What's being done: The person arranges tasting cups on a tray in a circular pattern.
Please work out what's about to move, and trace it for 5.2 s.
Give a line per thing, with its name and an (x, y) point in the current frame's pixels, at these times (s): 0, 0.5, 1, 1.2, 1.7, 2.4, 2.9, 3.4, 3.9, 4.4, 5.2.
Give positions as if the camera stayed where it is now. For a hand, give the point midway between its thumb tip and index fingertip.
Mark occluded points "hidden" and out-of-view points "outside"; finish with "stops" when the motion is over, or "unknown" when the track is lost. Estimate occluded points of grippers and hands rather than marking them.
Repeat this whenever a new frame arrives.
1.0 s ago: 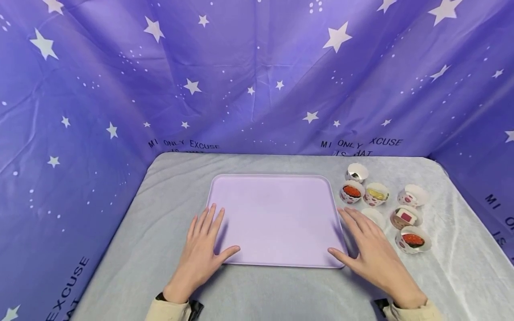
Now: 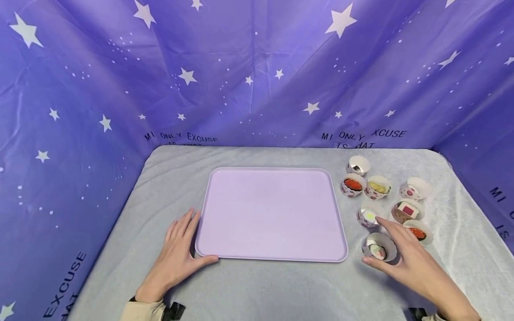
paper cup with pink and green sushi roll: (379, 249) (379, 249) (379, 249) (378, 248) (379, 248) (374, 239) (350, 225) (321, 215) (298, 202) (290, 189) (279, 180)
right hand: (375, 239) (380, 245) (380, 251) (381, 250) (381, 249) (375, 240) (350, 226) (320, 217) (298, 204) (289, 190) (278, 180)

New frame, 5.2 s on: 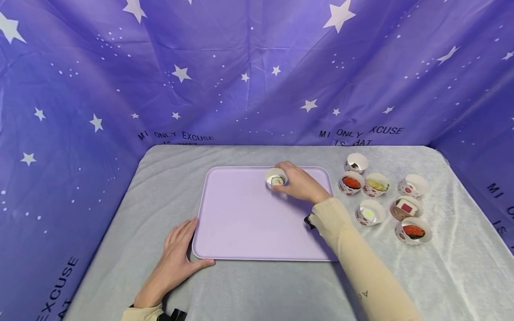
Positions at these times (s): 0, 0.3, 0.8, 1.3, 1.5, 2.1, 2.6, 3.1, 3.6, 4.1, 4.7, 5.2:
right hand: (276, 179) (277, 178) (280, 174) (282, 169) (288, 170) (310, 174) (336, 182) (363, 194) (374, 208) stops

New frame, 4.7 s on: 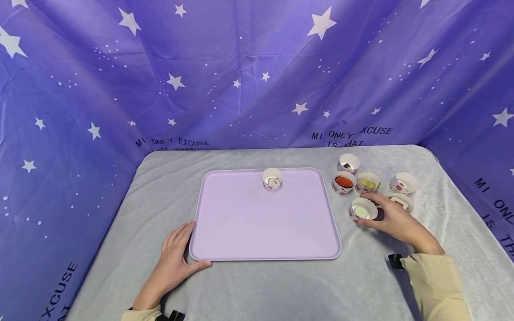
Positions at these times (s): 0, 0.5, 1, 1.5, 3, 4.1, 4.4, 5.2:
paper cup with pale green and yellow sushi: (363, 210) (363, 210) (354, 196) (334, 182) (296, 188) stops
right hand: (364, 210) (364, 207) (355, 194) (334, 181) (297, 187) (298, 185) (305, 182) (332, 178)

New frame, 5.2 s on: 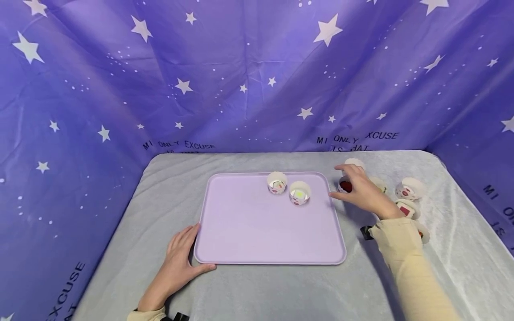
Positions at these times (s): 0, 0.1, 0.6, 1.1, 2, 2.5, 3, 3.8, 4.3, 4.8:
paper cup with red roe sushi: (346, 186) (346, 186) (346, 186) (348, 187) (348, 186) (348, 186) (348, 187) (343, 188) (334, 195) (319, 206)
right hand: (337, 182) (341, 181) (350, 185) (352, 186) (349, 184) (347, 184) (348, 183) (343, 184) (332, 193) (318, 203)

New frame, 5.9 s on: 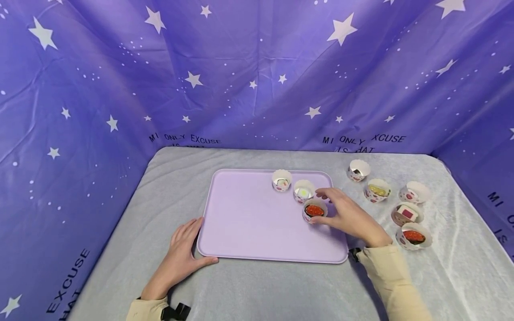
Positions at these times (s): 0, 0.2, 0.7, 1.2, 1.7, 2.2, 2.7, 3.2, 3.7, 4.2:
right hand: (319, 207) (326, 202) (349, 189) (366, 184) (375, 183) (379, 183) (377, 185) (377, 186) stops

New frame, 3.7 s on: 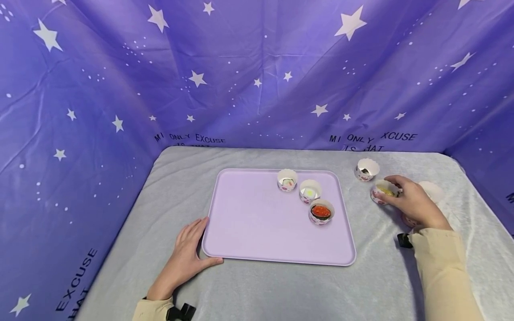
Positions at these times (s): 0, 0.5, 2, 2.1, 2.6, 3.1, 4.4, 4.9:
paper cup with yellow sushi: (385, 192) (384, 193) (355, 203) (352, 204) (336, 210) (321, 218) (307, 232) (309, 234)
right hand: (385, 187) (383, 189) (352, 200) (350, 201) (335, 209) (317, 219) (306, 233) (307, 236)

